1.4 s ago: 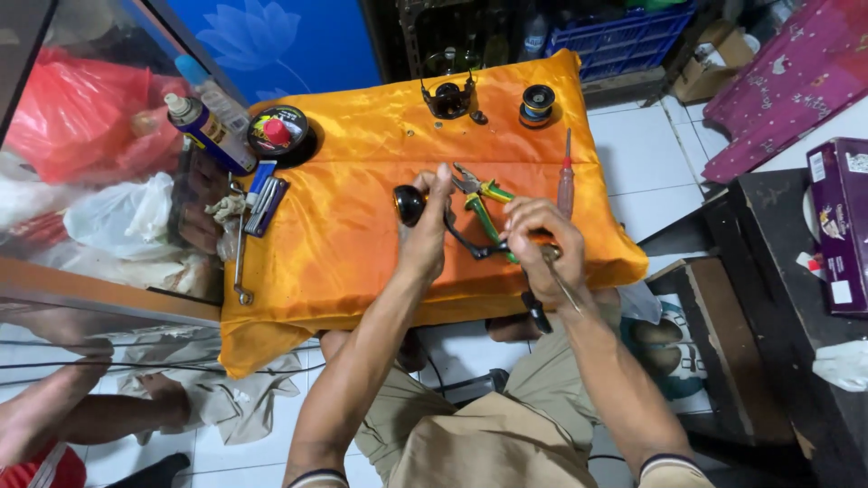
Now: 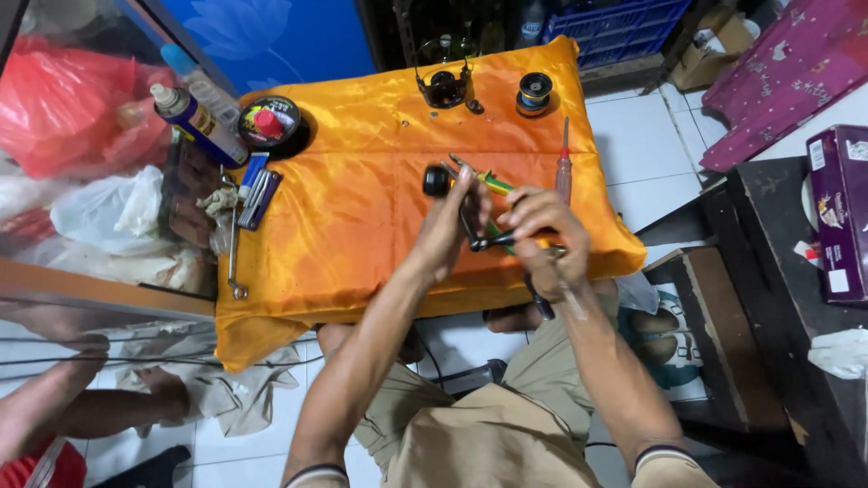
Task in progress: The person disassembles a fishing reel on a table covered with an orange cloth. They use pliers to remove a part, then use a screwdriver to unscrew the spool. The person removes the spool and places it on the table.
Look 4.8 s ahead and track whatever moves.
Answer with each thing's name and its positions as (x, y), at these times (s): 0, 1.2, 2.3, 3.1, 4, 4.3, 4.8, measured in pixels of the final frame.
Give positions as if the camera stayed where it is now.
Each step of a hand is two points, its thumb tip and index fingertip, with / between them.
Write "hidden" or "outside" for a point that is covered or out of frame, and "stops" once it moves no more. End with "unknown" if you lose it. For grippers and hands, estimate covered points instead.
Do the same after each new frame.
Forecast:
black and orange fishing reel body: (540, 253) (556, 229) (566, 266) (539, 256) (507, 252) (508, 249) (516, 249)
black reel crank handle with round knob: (464, 217) (474, 224) (484, 256) (431, 252) (410, 222) (417, 222) (393, 190)
left hand: (466, 170)/(485, 194) (465, 224)/(470, 217) (471, 239)/(492, 243) (469, 219)/(478, 257) (376, 175)/(405, 188) (395, 169)/(434, 191) (392, 126)/(437, 161)
right hand: (517, 240)/(518, 237) (602, 236)/(573, 234) (581, 299)/(576, 263) (507, 230)/(510, 235) (471, 239)/(477, 228) (472, 236)/(474, 225) (482, 235)/(481, 223)

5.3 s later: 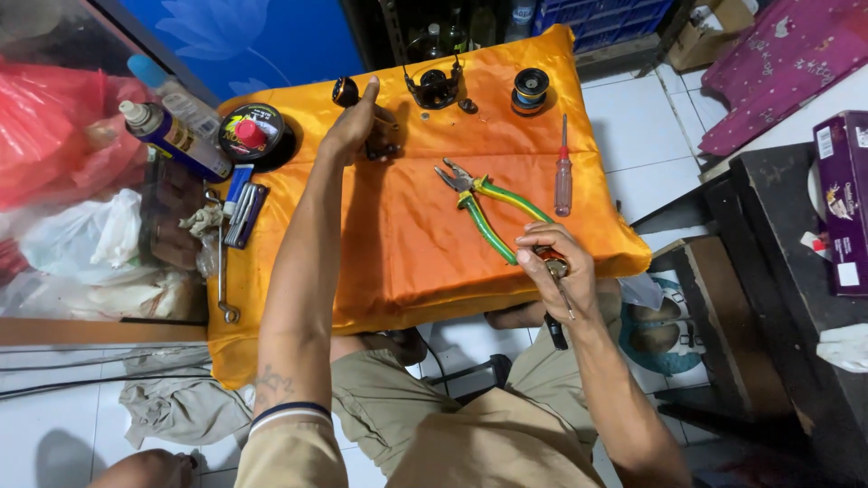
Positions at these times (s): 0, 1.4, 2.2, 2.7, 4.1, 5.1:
black and orange fishing reel body: (552, 266) (557, 282) (564, 293) (539, 267) (452, 137) (405, 141)
green and yellow pliers: (479, 195) (492, 202) (419, 220) (240, 227) (234, 215) (234, 215)
left hand: (373, 75)/(394, 128) (506, 224)/(493, 182) (420, 217)/(426, 198) (179, 258)/(259, 217) (475, 154)/(455, 132) (389, 116)/(420, 120)
right hand: (520, 251)/(518, 245) (525, 267)/(526, 261) (532, 276)/(531, 270) (529, 238)/(520, 234) (488, 103)/(437, 76) (413, 152)/(416, 121)

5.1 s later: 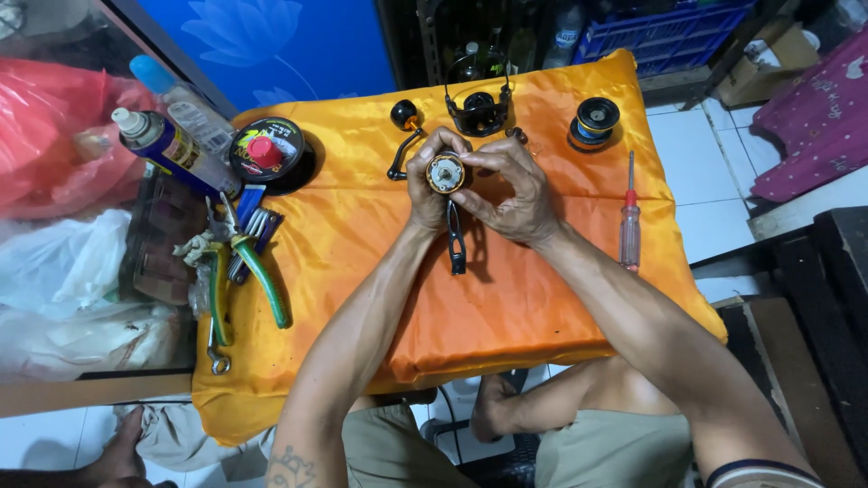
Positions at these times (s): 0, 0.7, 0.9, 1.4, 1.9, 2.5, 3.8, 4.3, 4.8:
left hand: (429, 149)/(465, 155) (442, 154)/(469, 167) (446, 156)/(473, 171) (444, 143)/(467, 158) (464, 143)/(479, 154) (438, 131)/(470, 175) (452, 135)/(471, 181) stops
right hand: (454, 193)/(462, 157) (455, 199)/(463, 162) (456, 198)/(463, 161) (472, 164)/(467, 155) (466, 170)/(467, 160) (540, 104)/(558, 77) (579, 113)/(586, 108) (594, 115)/(586, 92) (585, 115)/(588, 85)

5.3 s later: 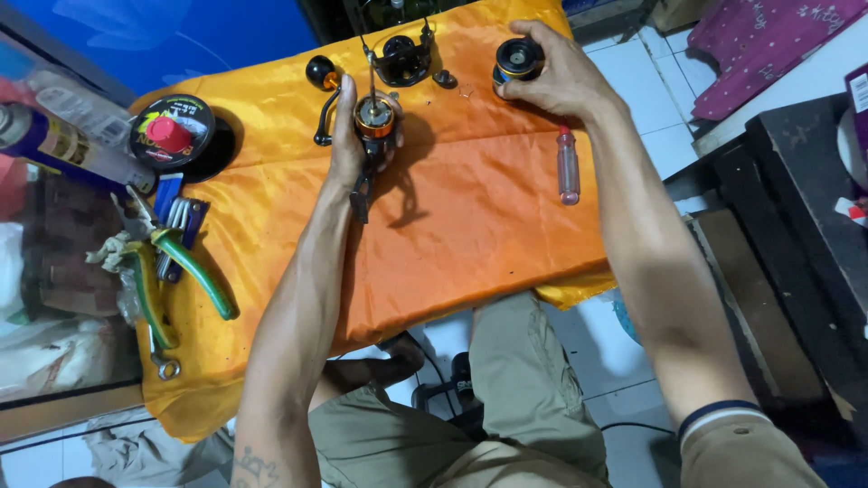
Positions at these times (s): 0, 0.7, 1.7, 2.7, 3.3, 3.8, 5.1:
black and orange fishing reel body: (374, 125) (380, 128) (331, 109) (334, 109) (334, 110) (333, 111) (410, 155)
black, blue and gold reel spool: (517, 65) (511, 66) (511, 66) (524, 80) (567, 99) (573, 88) (492, 75)
red translucent-handled screwdriver: (567, 148) (566, 139) (556, 6) (569, 63) (582, 58) (584, 61) (536, 73)
left hand: (346, 76)/(401, 118) (355, 77)/(397, 126) (304, 82)/(349, 91) (308, 82)/(351, 96) (309, 81)/(353, 96) (309, 84)/(352, 98) (399, 123)/(463, 79)
right hand: (502, 93)/(512, 26) (572, 159)/(579, 131) (495, 19)/outside (548, 61)/(507, 42) (597, 62)/(527, 64) (603, 50)/(564, 50) (511, 51)/(504, 39)

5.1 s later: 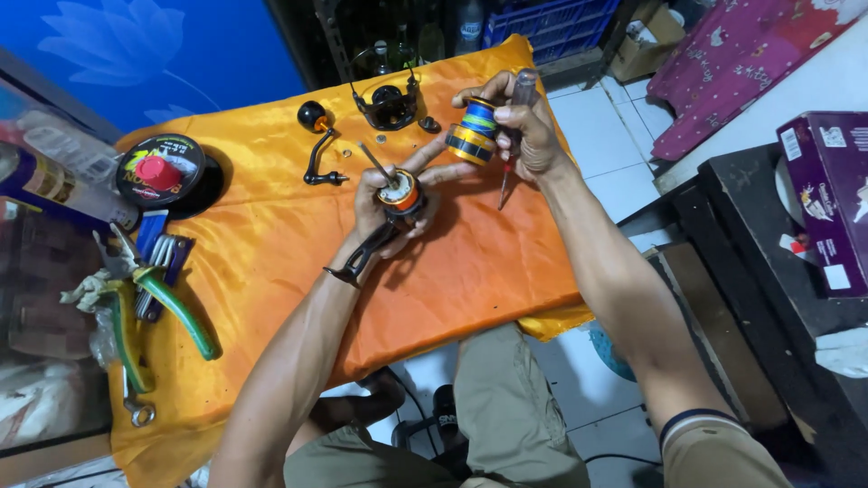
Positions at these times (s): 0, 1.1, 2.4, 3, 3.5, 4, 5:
black and orange fishing reel body: (400, 201) (421, 215) (347, 168) (369, 170) (401, 181) (418, 191) (425, 195)
black, blue and gold reel spool: (476, 131) (467, 134) (494, 120) (485, 127) (485, 127) (485, 127) hidden
red translucent-handled screwdriver: (515, 130) (507, 134) (517, 129) (520, 121) (474, 119) (500, 108) (492, 107)
left hand: (391, 173)/(450, 133) (425, 196)/(450, 135) (321, 147)/(379, 142) (351, 139)/(391, 160) (375, 137)/(420, 162) (457, 194)/(432, 181) (455, 201)/(445, 190)
right hand: (494, 112)/(486, 101) (474, 112)/(476, 104) (486, 109)/(497, 94) (501, 72)/(496, 78) (472, 117)/(469, 86) (498, 94)/(497, 59) (550, 57)/(509, 35)

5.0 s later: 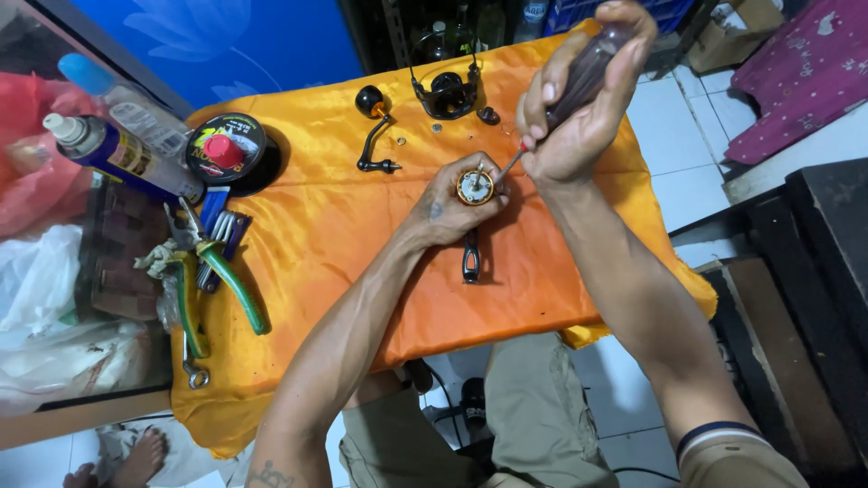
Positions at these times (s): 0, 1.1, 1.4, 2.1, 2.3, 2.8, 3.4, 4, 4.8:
red translucent-handled screwdriver: (563, 106) (551, 119) (519, 122) (524, 119) (525, 115) (535, 104) (527, 105) stops
right hand: (639, 52)/(592, 25) (612, 90)/(580, 59) (560, 82)/(518, 65) (562, 84)/(529, 78) (560, 75)/(527, 72) (579, 67)/(539, 57) (579, 60)/(499, 71) (588, 72)/(505, 85) (574, 74)/(502, 83)

